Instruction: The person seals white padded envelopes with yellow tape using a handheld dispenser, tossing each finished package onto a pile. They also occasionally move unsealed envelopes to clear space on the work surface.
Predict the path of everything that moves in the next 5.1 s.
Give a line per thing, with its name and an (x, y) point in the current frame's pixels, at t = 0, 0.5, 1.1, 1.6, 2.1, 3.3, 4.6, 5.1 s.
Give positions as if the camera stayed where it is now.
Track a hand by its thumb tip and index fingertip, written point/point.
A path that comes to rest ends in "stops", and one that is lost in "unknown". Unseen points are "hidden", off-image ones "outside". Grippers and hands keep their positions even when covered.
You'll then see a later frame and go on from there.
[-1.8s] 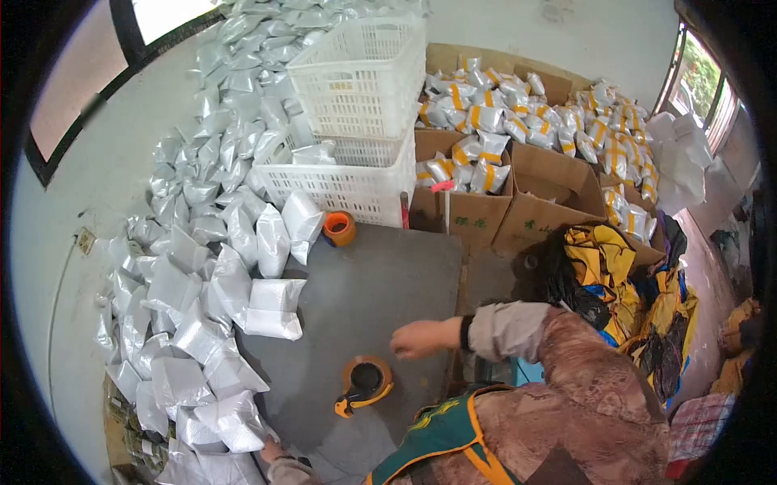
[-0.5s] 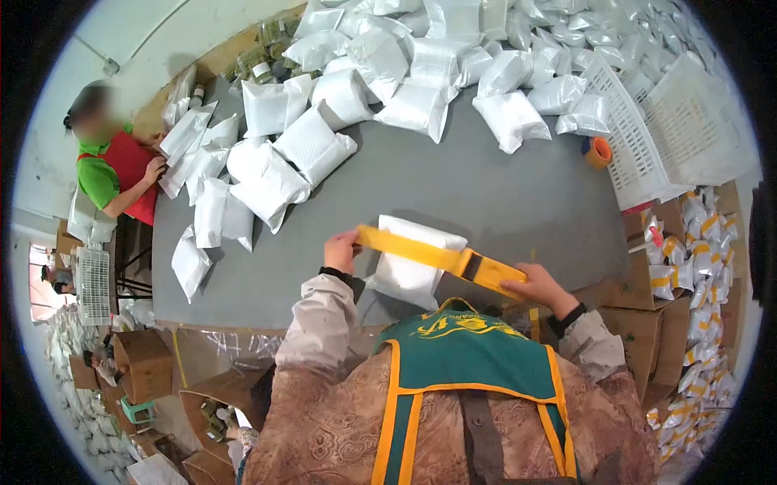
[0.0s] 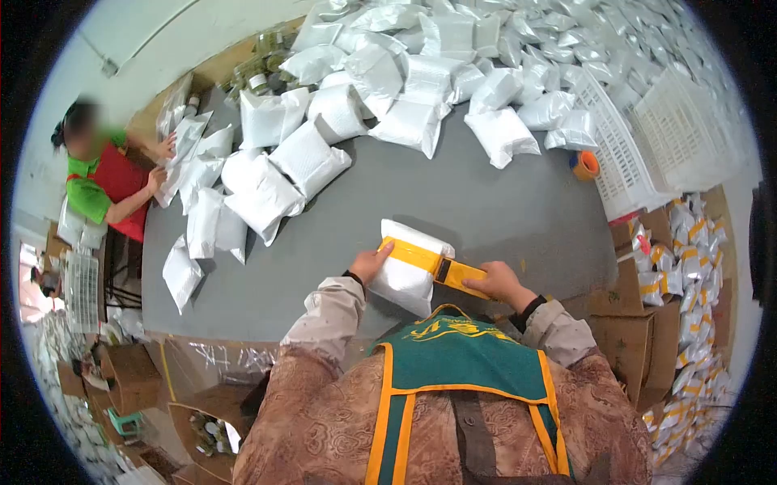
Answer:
yellow handheld tape dispenser: (463, 276) (488, 253) (413, 242) (541, 273) (537, 301) (416, 309) (441, 305) (410, 270)
white padded envelope: (410, 266) (383, 318) (412, 334) (409, 228) (439, 187) stops
white padded envelope: hidden hidden hidden (216, 291) (222, 280) (363, 281) (344, 278) (322, 250)
left hand: (384, 244)/(382, 257) (381, 286)/(423, 289) (417, 287)/(442, 273) (353, 240)/(361, 224) (258, 292)/(228, 280) (361, 311)/(367, 313) (322, 286)/(311, 282) (309, 274)/(332, 262)
right hand: (466, 283)/(482, 278) (513, 272)/(523, 247) (433, 247)/(435, 253) (551, 268)/(542, 274) (549, 292)/(538, 301) (438, 307)/(441, 296) (450, 301)/(465, 298) (410, 291)/(425, 274)

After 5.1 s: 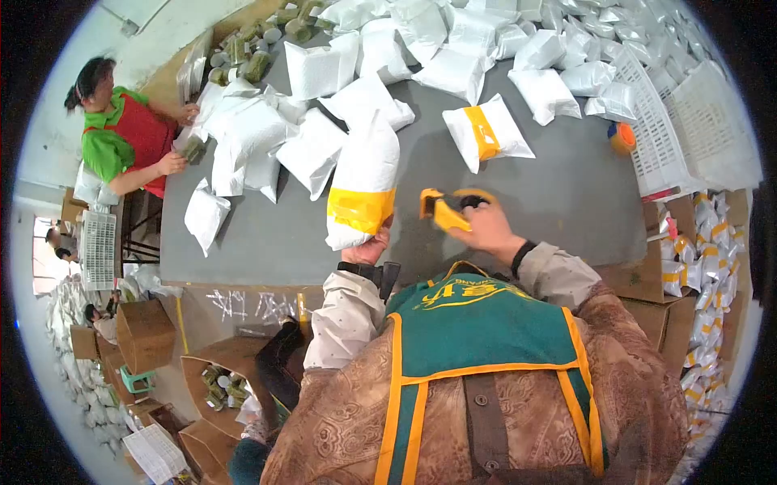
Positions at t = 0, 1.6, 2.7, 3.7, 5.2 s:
yellow handheld tape dispenser: (455, 210) hidden (483, 200) (465, 249) (513, 223)
white padded envelope: (312, 150) hidden (315, 147) (391, 227) (392, 268)

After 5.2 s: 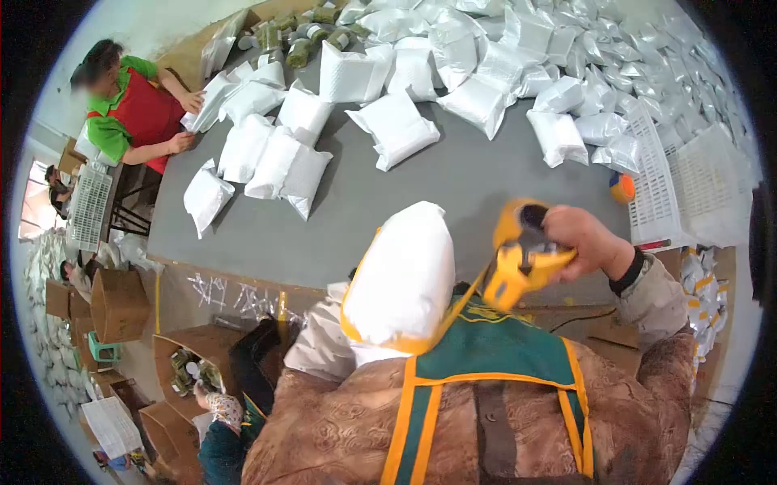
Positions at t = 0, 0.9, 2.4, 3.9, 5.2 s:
yellow handheld tape dispenser: (524, 255) (544, 219) (476, 288) (441, 275) (521, 241)
white padded envelope: (398, 281) (432, 285) (545, 186) stops
white padded envelope: (395, 129) (395, 129) (395, 129) (426, 210) hidden
left hand: (408, 256)/(437, 257) (432, 239)/(448, 228) (411, 250)/(417, 252) (388, 222)/(411, 218) (497, 254)/(487, 261)
right hand: (546, 278)/(552, 248) (559, 222)/(546, 229) (490, 303)/(496, 294) (446, 277)/(465, 275) (564, 228)/(566, 228)

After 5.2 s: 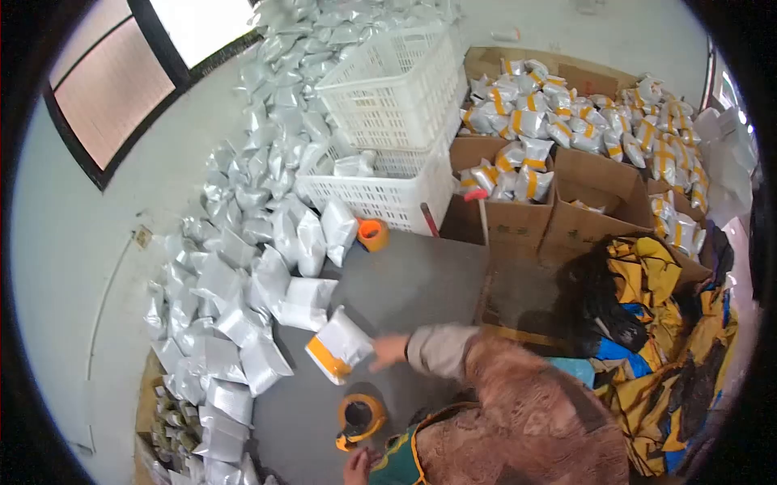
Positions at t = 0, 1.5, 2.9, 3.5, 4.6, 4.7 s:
yellow handheld tape dispenser: (359, 420) (355, 429) (353, 416) (333, 467) (367, 450) (370, 444)
white padded envelope: hidden outside (335, 451) (338, 454) (330, 465) (337, 456)
left hand: (355, 452)/(366, 451) outside outside (344, 475)/(348, 462) outside/(333, 475) outside/(328, 473)
right hand: (371, 357)/(376, 347) (368, 440)/(361, 423) (347, 429)/(347, 404) (311, 459)/(322, 460) (368, 453)/(372, 438) (363, 451)/(370, 435)

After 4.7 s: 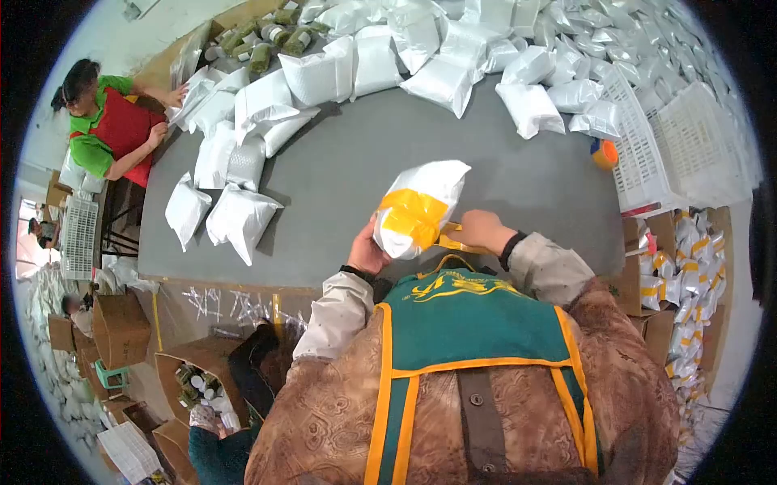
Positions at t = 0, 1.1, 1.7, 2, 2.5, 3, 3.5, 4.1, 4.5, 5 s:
yellow handheld tape dispenser: (459, 238) (448, 245) (402, 251) (408, 258) (406, 264) (437, 259) (433, 253) (454, 224) (396, 165) (387, 186)
white padded envelope: (420, 209) (347, 172) stops
white padded envelope: (243, 219) (355, 249) (334, 235) (334, 235) (334, 235) (334, 235) (358, 253) (266, 290) (288, 316) (320, 305)
left hand: (376, 217)/(390, 209) (333, 284)/(349, 261) (368, 223)/(379, 226) (372, 229)/(380, 230) (381, 237)/(385, 239) (326, 214)/(327, 218) (351, 217)/(358, 234) (282, 263)/(322, 235) (331, 253)/(368, 222) (323, 244)/(344, 231)
right hand: (453, 235)/(468, 233) (457, 248)/(457, 252) (413, 257)/(415, 253) (419, 267)/(423, 256) (421, 275)/(428, 262) (440, 257)/(454, 262) (429, 249)/(449, 255) (477, 243)/(473, 211) (413, 190)/(417, 162) (399, 217)/(405, 186)

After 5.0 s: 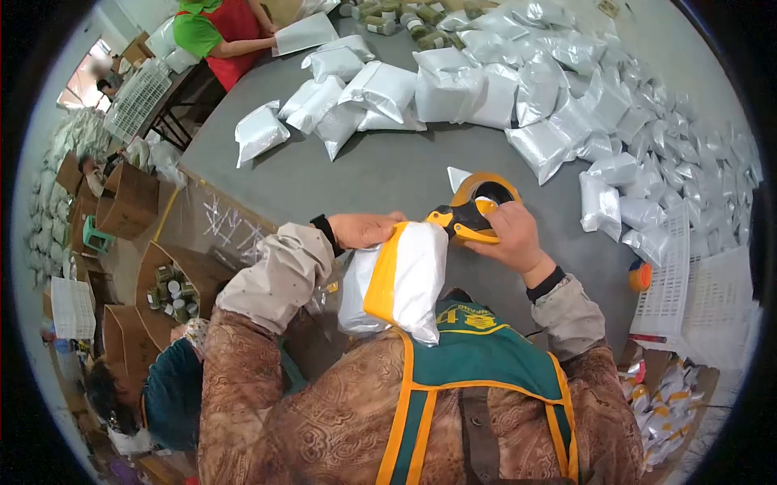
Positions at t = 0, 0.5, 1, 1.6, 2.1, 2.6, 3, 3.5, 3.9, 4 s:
yellow handheld tape dispenser: (476, 212) (474, 274) (504, 272) (497, 249) (480, 255) (481, 248) (496, 251) (508, 224) (545, 262) (550, 269)
white padded envelope: (396, 280) (428, 283) (438, 288) (458, 279) (465, 278) (462, 278) (465, 284) (480, 296) (469, 287) (472, 288)
left hand: (396, 231)/(415, 229) (408, 313)/(426, 253) (406, 298)/(441, 266) (424, 295)/(455, 265) (429, 294)/(458, 263) (427, 297)/(457, 262) (421, 294)/(457, 266) (425, 306)/(470, 289) (413, 306)/(451, 260) (414, 307)/(453, 264)
right hand: (472, 242)/(491, 220) (481, 295)/(495, 271) (509, 300)/(521, 281) (491, 266)/(513, 257) (481, 257)/(502, 256) (477, 257)/(500, 251) (493, 265)/(515, 254) (509, 233)/(527, 244) (543, 267)/(559, 274) (544, 275)/(560, 280)

